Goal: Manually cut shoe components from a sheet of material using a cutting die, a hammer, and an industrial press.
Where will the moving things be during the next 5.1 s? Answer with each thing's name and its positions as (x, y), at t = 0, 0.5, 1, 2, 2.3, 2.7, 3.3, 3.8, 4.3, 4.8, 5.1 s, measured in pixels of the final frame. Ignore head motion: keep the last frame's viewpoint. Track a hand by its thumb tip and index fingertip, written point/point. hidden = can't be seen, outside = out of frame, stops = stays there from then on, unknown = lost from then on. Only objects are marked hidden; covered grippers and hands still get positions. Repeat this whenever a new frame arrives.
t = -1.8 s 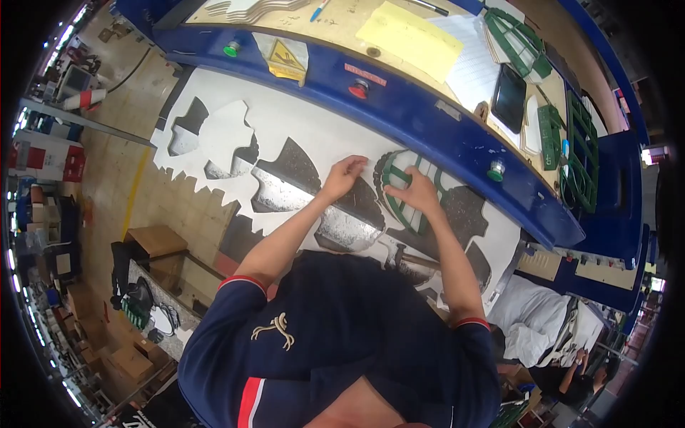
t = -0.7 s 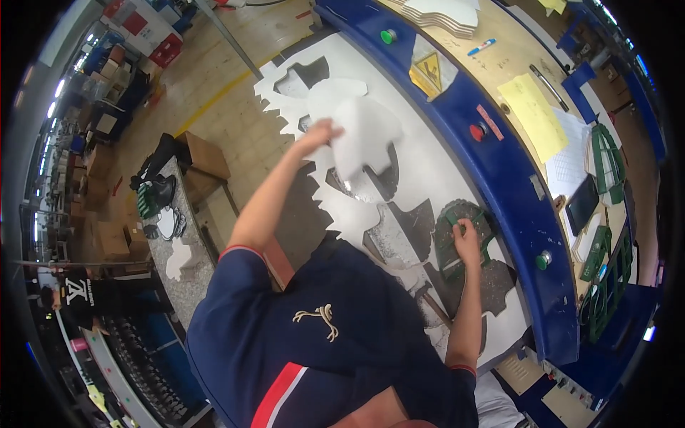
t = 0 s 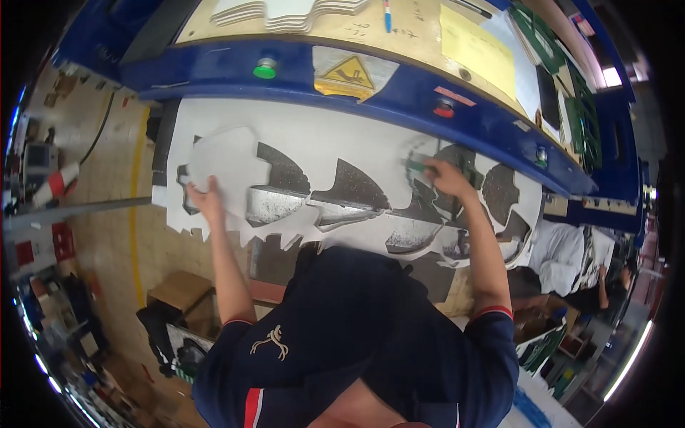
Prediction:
green metal cutting die: (430, 171) (393, 156) (395, 158) (404, 161) (402, 160) (404, 161) (403, 160) (413, 147) stops
wooden-handled hammer: (462, 242) (462, 242) (462, 242) (462, 242) (462, 242) (462, 242) (462, 242) (462, 242) (496, 216) (489, 218) (499, 229)
large white sheet with cutouts: (345, 177) (345, 177) (345, 177) (345, 177) (345, 177) (345, 177) (345, 177) (345, 177) (386, 178) (389, 180) (413, 187)
dark sliding cutting board: (353, 190) (353, 190) (353, 190) (353, 190) (353, 190) (353, 190) (353, 190) (353, 190) (394, 168) (378, 159) (435, 187)
white cut shoe piece: (228, 171) (205, 166) hidden hidden hidden hidden hidden hidden hidden hidden hidden
left hand: (212, 176)/(196, 178) (280, 160)/(256, 139) (361, 176)/(357, 162) (363, 178)/(358, 161) (360, 178)/(354, 161) (362, 175)/(363, 157) (358, 175)/(356, 160) (339, 184)/(336, 172) (353, 186)/(336, 193) (365, 199)/(352, 203) (355, 158)/(353, 147)
right hand: (426, 173)/(423, 164) (372, 148)/(370, 142) (387, 150)/(390, 143) (420, 175)/(426, 165) (418, 175)/(422, 167) (423, 176)/(427, 168) (421, 177)/(424, 168) (484, 214)/(484, 210) (478, 216)/(483, 207) (478, 217)/(482, 209) (440, 166)/(443, 158)

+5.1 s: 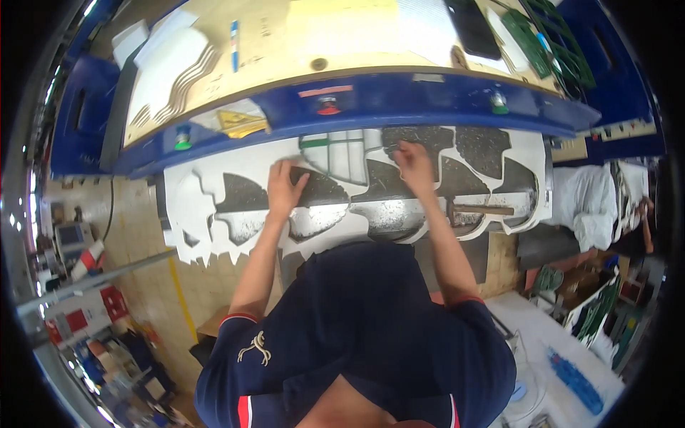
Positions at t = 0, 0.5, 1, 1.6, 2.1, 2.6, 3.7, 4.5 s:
wooden-handled hammer: (478, 210) (478, 210) (478, 210) (478, 210) (478, 210) (478, 210) (476, 212) (463, 250)
dark sliding cutting board: (369, 187) (369, 187) (369, 187) (331, 182) (337, 177) (335, 172) (344, 204) (344, 204)
left hand: (308, 179)/(302, 169) (312, 187)/(310, 176) (312, 186)/(309, 168) (320, 212)/(318, 217) (324, 206)/(324, 212) (324, 203)/(323, 209) (340, 195)/(341, 184) (331, 192)/(337, 188)
right hand: (400, 155)/(402, 146) (374, 166)/(378, 152) (393, 161)/(392, 151) (526, 123)/(523, 115) (509, 149)/(503, 148) (399, 208)/(401, 203) (483, 217)/(485, 212) (443, 241)/(443, 235)

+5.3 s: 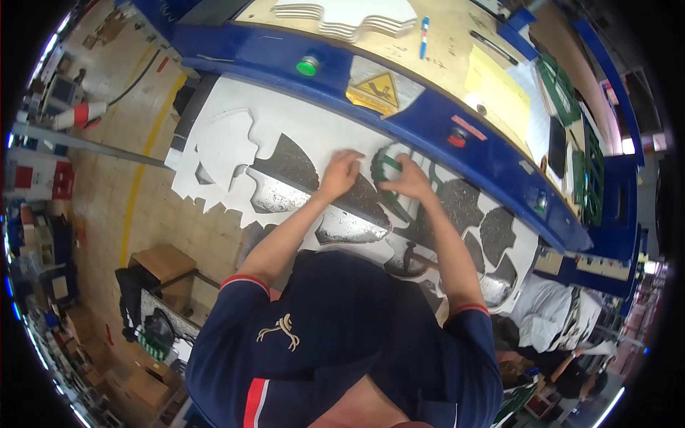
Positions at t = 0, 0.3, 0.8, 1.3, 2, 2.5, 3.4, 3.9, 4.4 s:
green metal cutting die: (402, 183) (402, 185) (410, 189) (404, 176) (392, 180) (383, 176) (383, 176) (383, 176) (359, 168)
stack of white cut pieces: (226, 146) (226, 146) (226, 146) (226, 146) (234, 116) (288, 220) outside outside outside
white cut shoe piece: (405, 185) (395, 190) (388, 199) (227, 142) hidden hidden hidden hidden hidden
left hand: (363, 167)/(366, 154) (383, 184)/(386, 167) (374, 194)/(377, 189) (219, 155)/(201, 153) (227, 138)/(226, 128) (243, 236)/(282, 204) outside (256, 70)/(258, 72) (289, 130)/(292, 127)
right hand: (385, 187)/(401, 161) (391, 187)/(402, 162) (396, 187)/(403, 162) (379, 190)/(393, 163) (367, 184)/(388, 164) (308, 212)/(304, 213) outside/(419, 14) (395, 137)/(401, 140) (372, 172)/(373, 168)

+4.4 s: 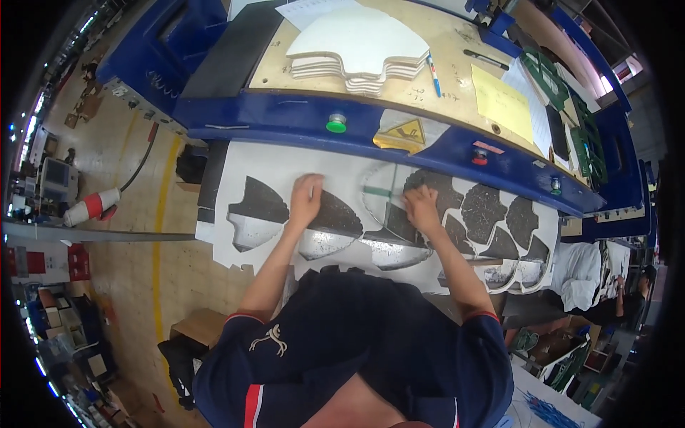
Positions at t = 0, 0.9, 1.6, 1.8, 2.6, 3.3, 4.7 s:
green metal cutting die: (392, 199) (361, 180) (366, 181) stops
left hand: (320, 182)/(322, 178) (331, 198)/(328, 189) (340, 199)/(338, 190) (338, 200)/(337, 192) (338, 199)/(337, 187) (331, 199)/(332, 186) (333, 202)/(335, 186)
right hand: (404, 200)/(404, 196) (395, 194)/(398, 183) (399, 194)/(402, 187) (399, 194)/(403, 188) (399, 196)/(402, 192) stops

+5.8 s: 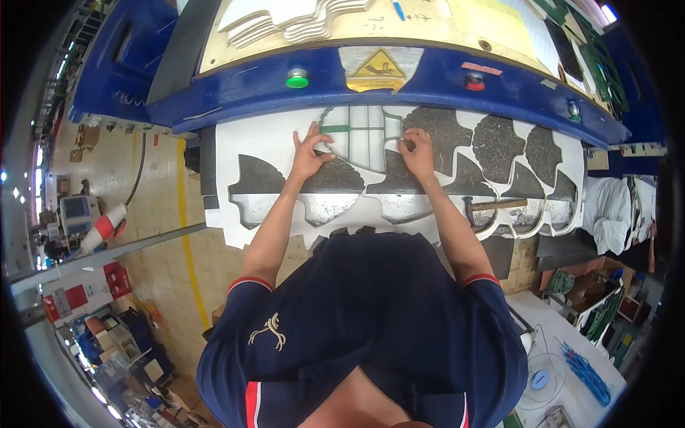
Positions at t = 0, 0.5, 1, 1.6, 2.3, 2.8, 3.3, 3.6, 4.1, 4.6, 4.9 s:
large white sheet with cutouts: (375, 180) (375, 180) (375, 180) (375, 180) (371, 165) (372, 184) stops
dark sliding cutting board: (393, 182) (393, 182) (393, 182) (393, 182) (389, 156) (394, 182) stops
left hand: (335, 158)/(331, 143) (330, 158)/(327, 144) (330, 159)/(327, 144) (324, 163)/(320, 143) (343, 192)/(338, 198) (336, 184)/(328, 183) (343, 170)/(336, 160) (342, 167)/(334, 156) (339, 164)/(331, 154) stops
right hand: (400, 142)/(404, 138) (397, 142)/(401, 137) (397, 142)/(400, 138) (495, 170)/(498, 163) (413, 138)/(412, 137) (413, 147)/(414, 126) (411, 154)/(412, 140) (409, 151)/(410, 140) (406, 148)/(406, 136) stops

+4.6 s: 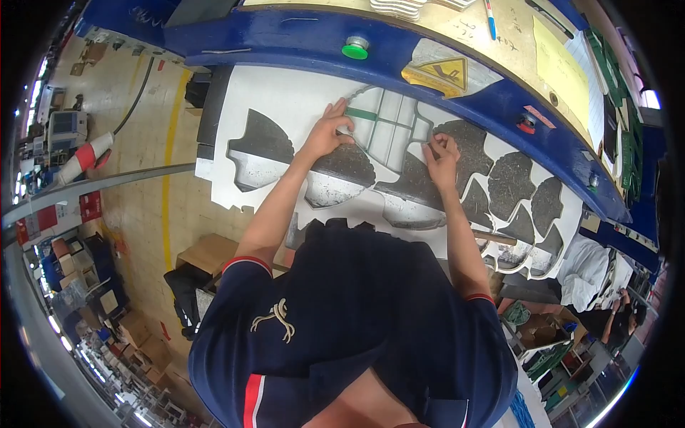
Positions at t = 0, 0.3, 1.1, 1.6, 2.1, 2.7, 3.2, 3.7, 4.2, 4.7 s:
green metal cutting die: (387, 126) (386, 126) (384, 126) (384, 125) (389, 126) (386, 128) (387, 106) hidden hidden hidden
large white sheet with cutouts: (385, 180) (385, 180) (385, 180) (385, 180) (385, 180) (385, 180) (388, 150) (388, 147) (391, 152) (390, 157)
dark sliding cutting board: (407, 185) (407, 185) (407, 185) (407, 185) (407, 185) (407, 185) (415, 152) (410, 134) (420, 136) (419, 138)
left hand: (353, 141)/(349, 128) (349, 140)/(347, 127) (345, 138)/(344, 127) (348, 141)/(352, 128) (351, 142)/(360, 123) (347, 141)/(355, 109) (347, 170)/(341, 172) (352, 149)/(347, 151) stops
right hand: (424, 148)/(429, 135) (421, 147)/(427, 134) (420, 146)/(422, 139) (422, 147)/(424, 140) (425, 148)/(428, 141) (438, 151)/(438, 144) (572, 197)/(572, 193) (606, 198)/(600, 187) (420, 187)/(425, 175) (419, 179)/(428, 180)

